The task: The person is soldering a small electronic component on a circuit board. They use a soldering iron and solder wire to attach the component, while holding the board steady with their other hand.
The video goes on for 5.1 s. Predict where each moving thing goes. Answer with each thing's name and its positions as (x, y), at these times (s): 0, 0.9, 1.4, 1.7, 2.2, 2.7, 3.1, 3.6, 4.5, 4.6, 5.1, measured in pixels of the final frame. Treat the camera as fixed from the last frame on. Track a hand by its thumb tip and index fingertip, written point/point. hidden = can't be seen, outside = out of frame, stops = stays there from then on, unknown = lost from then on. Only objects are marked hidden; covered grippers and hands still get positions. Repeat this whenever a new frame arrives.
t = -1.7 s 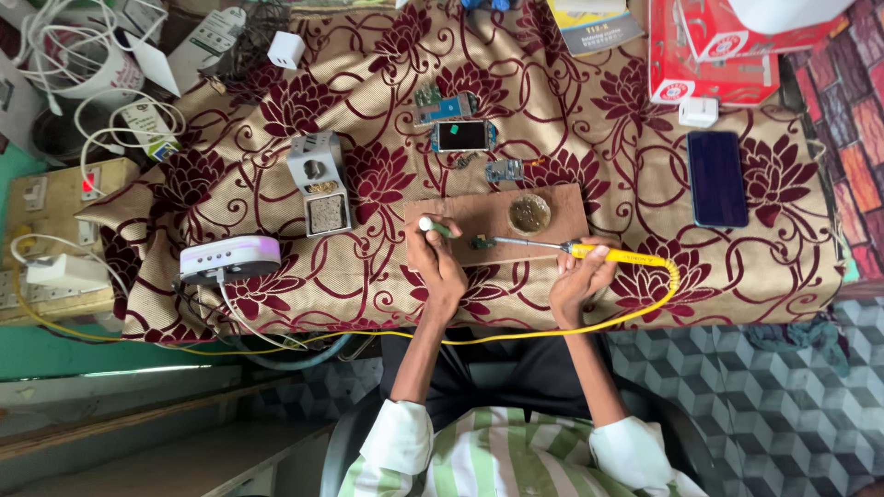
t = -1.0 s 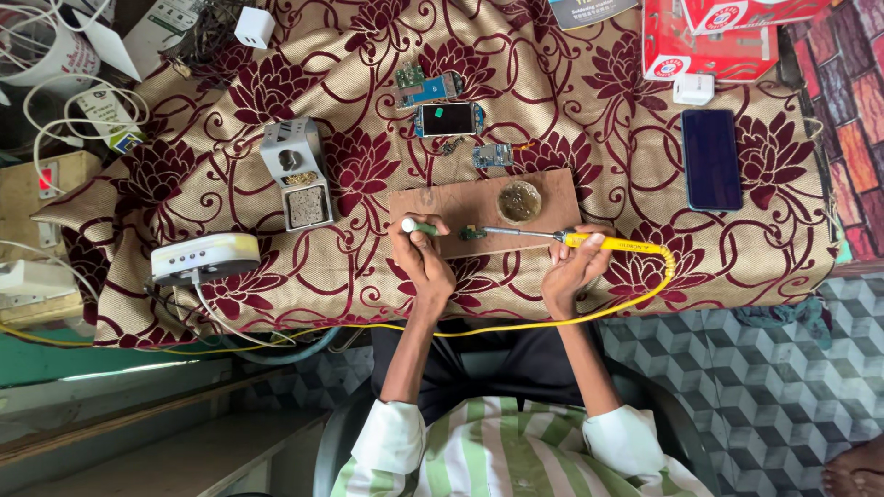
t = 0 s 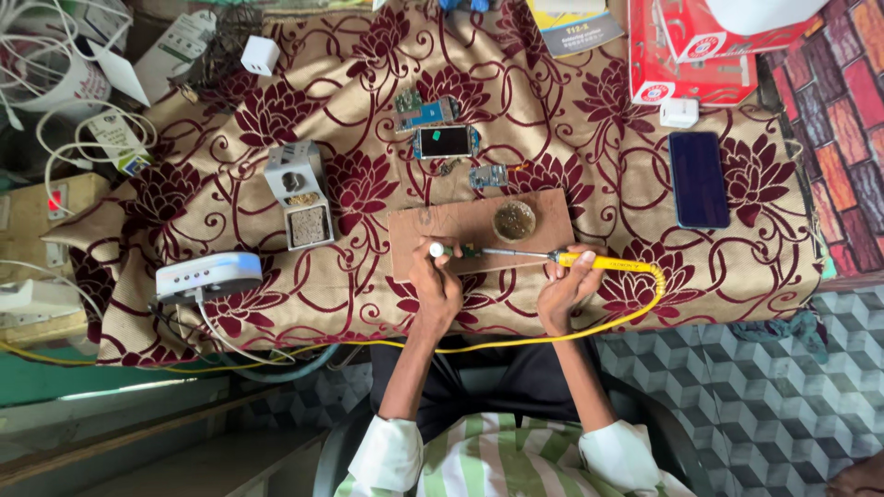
yellow soldering iron: (573, 260) (561, 262) (534, 242) (530, 243) (544, 250) (545, 258) (528, 271) (535, 274) (589, 274) (606, 271) (580, 273)
green screwdriver with white cap: (445, 251) (438, 255) (445, 254) (441, 253) (446, 254) (447, 271) (449, 267) (432, 257) (449, 254) (449, 258) (438, 253)
left hand: (439, 253)/(440, 243) (433, 255)/(436, 247) (439, 256)/(440, 248) (436, 253)/(440, 248) (441, 255)/(442, 248) (444, 279)/(445, 267) (440, 267)/(445, 262) (426, 256)/(435, 251) (446, 258)/(450, 249) (446, 264)/(449, 251) (435, 256)/(443, 251)
right hand: (591, 254)/(574, 255) (558, 250)/(557, 257) (524, 245)/(524, 240) (511, 254)/(514, 241) (525, 253)/(535, 252) (528, 257)/(532, 254) (515, 271)/(520, 263) (523, 275)/(525, 264) (575, 274)/(584, 258) (600, 273)/(607, 258) (576, 271)/(579, 260)

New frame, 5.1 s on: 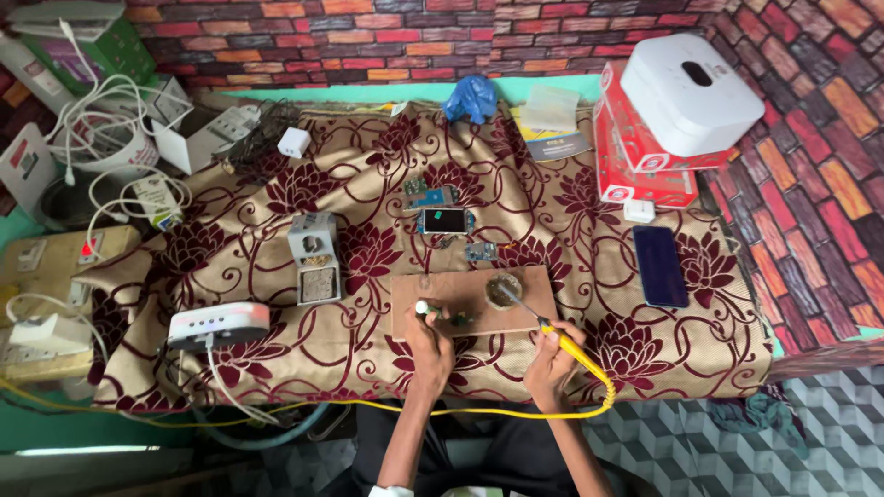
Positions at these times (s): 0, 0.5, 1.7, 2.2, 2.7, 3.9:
yellow soldering iron: (555, 335) (549, 339) (553, 333) (559, 335) (554, 333) (519, 307)
left hand: (429, 313)/(437, 309) (428, 314)/(431, 310) (439, 311)/(441, 304) (431, 314)/(436, 305) (423, 307)/(431, 304) (440, 304)/(446, 292)
right hand: (552, 333)/(554, 324) (543, 330)/(546, 323) (564, 322)/(552, 332) (569, 324)/(554, 333) (561, 321)/(550, 334) (505, 297)/(514, 309)

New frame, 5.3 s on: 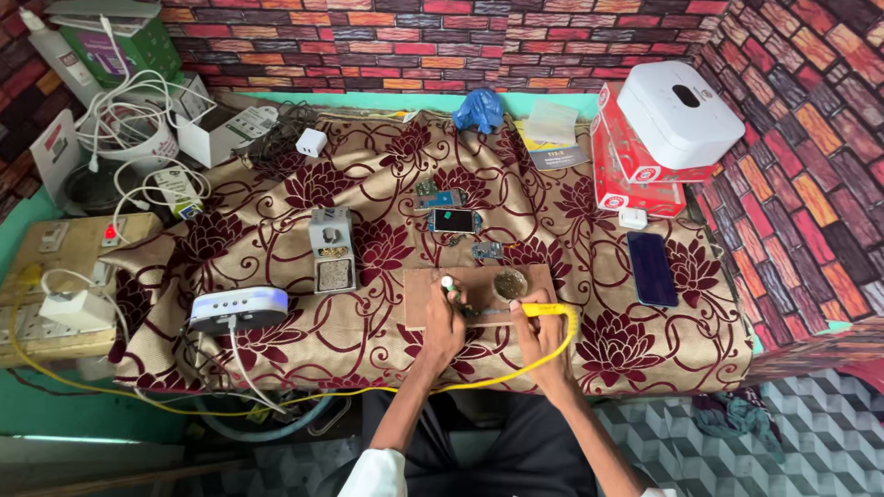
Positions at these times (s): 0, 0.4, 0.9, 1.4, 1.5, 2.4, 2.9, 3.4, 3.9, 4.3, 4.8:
yellow soldering iron: (530, 309) (546, 313) (598, 311) (566, 308) (565, 305) (555, 327) (558, 326) (550, 324) (548, 322) (538, 313) (524, 291)
green screwdriver with white cap: (453, 291) (450, 293) (450, 291) (453, 290) (454, 289) (458, 292) (435, 295) (449, 294) (449, 292) (454, 297) (458, 295)
left hand: (448, 302)/(456, 288) (448, 302)/(453, 287) (446, 301)/(452, 288) (449, 298)/(456, 289) (448, 297)/(456, 289) (455, 300)/(461, 287) (429, 295)/(433, 291) (444, 299)/(450, 291) (446, 305)/(454, 289) (453, 312)/(459, 296) (455, 313)/(462, 290)
right hand: (512, 307)/(520, 314) (533, 304)/(539, 322) (598, 304)/(587, 314) (560, 297)/(556, 304) (561, 298)/(557, 304) (564, 314)/(552, 328) (567, 315)/(549, 329) (556, 312)/(550, 318) (559, 309)/(552, 317) (539, 299)/(541, 313) (506, 283)/(519, 296)

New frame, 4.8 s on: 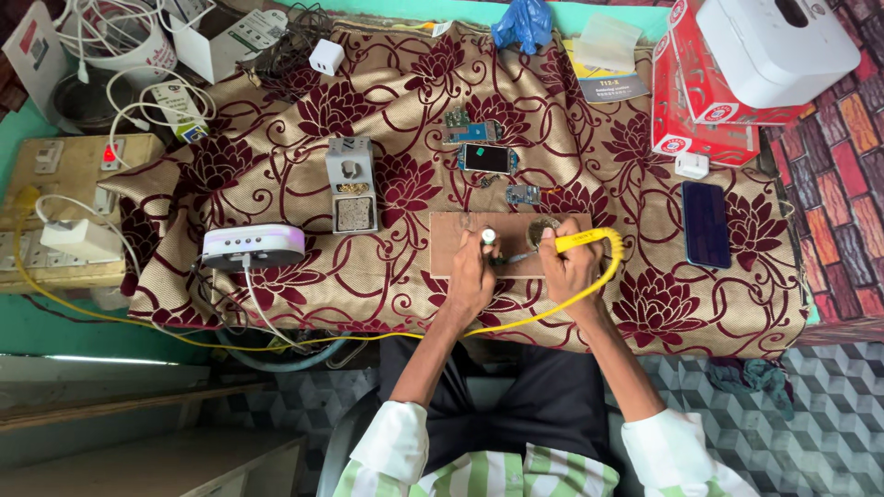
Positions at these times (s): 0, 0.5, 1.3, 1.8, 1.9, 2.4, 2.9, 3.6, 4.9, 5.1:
yellow soldering iron: (564, 243) (536, 234) (532, 232) (540, 218) (537, 215) (545, 220) (536, 218) (522, 216) (530, 300) (545, 312)
green screwdriver with white cap: (489, 244) (474, 240) (507, 242) hidden hidden hidden (476, 235) stops
left hand: (481, 260)/(491, 237) (473, 240)/(481, 235) (514, 246)/(521, 204) (542, 221)/(546, 215) (540, 219)/(548, 207) (546, 225)/(552, 213) (538, 223)/(540, 208) (520, 214)/(533, 214) (536, 300)/(548, 282) (540, 317)/(550, 305)
right hand: (543, 232)/(557, 248) (516, 230)/(533, 243) (513, 236)/(514, 221) (514, 291)/(530, 274) (488, 307)/(514, 277) (473, 305)/(494, 269) (537, 388)/(560, 370) (544, 399)/(568, 380) (871, 437)/outside (769, 429)/(777, 429)

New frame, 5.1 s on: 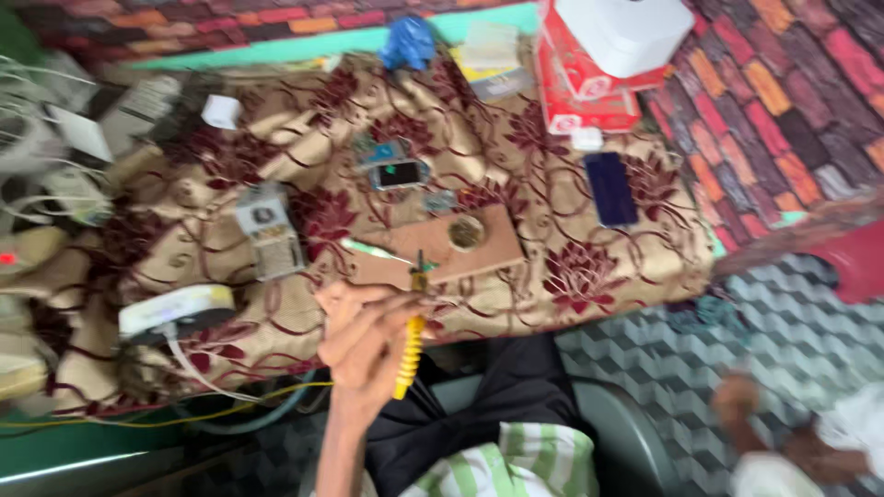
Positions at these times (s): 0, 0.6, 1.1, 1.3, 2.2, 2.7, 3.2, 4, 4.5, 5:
yellow soldering iron: (417, 304) (466, 331) (506, 317) (524, 298) (538, 251) (532, 255) (533, 253) (533, 250) (525, 245) (504, 257)
green screwdriver with white cap: (372, 250) (372, 250) (372, 250) (372, 250) (346, 244) (372, 232) (376, 231) (388, 224) (385, 221) (379, 223)
left hand: (416, 309)/(417, 296) (478, 385)/(487, 357) (519, 376)/(533, 342) (507, 352)/(511, 326) (355, 246)/(338, 257) (374, 246)/(357, 223) (380, 245)/(371, 224) (388, 244)/(383, 224) stops
right hand: (709, 357)/(717, 355) (529, 365)/(558, 349) (509, 338)/(524, 324) (544, 308)/(545, 298) (568, 251)/(551, 248) (568, 253)/(551, 252) (567, 250)/(552, 247) (564, 248)/(551, 247) (558, 248)/(548, 243) (519, 262)/(520, 254)

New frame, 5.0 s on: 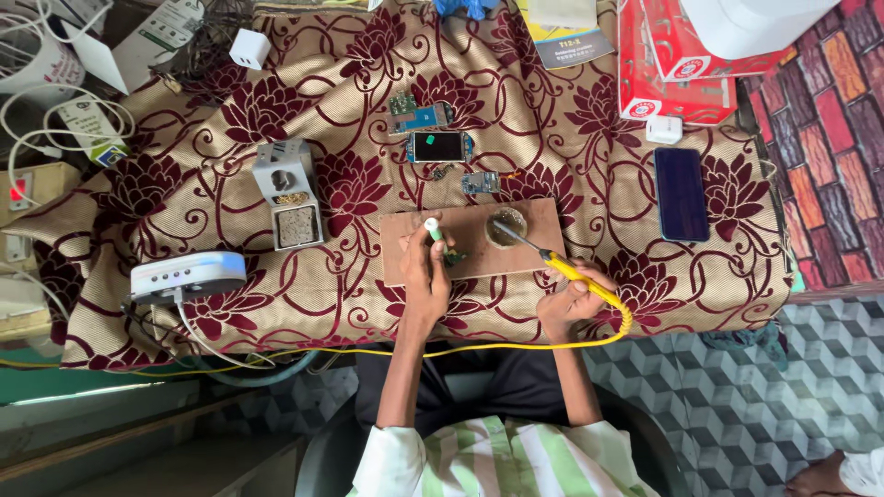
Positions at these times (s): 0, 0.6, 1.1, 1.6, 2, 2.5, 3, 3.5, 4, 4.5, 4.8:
yellow soldering iron: (564, 268) (581, 261) (576, 267) (571, 268) (557, 271) (547, 270) (537, 265) (535, 269) (534, 274) (538, 271) (546, 274)
green screwdriver with white cap: (437, 235) (427, 241) (439, 246) (457, 239) (464, 243) (475, 252) (438, 250) (435, 247) (443, 250) (444, 244) (444, 238)
left hand: (439, 238)/(437, 214) (435, 242)/(439, 225) (435, 245)/(440, 231) (440, 239)/(453, 223) (446, 243)/(455, 222) (450, 259)/(466, 228) (426, 243)/(437, 224) (431, 238)/(436, 215) (432, 244)/(448, 223) (438, 241)/(448, 220) (443, 243)/(450, 226)
right hand: (582, 279)/(583, 267) (619, 279)/(611, 263) (621, 263)/(597, 259) (615, 270)/(588, 265) (599, 266)/(578, 266) (586, 259)/(570, 265) (561, 249)/(560, 257) (556, 255)/(557, 266) (553, 262)/(555, 272) (559, 260)/(558, 273) (567, 261)/(570, 273)

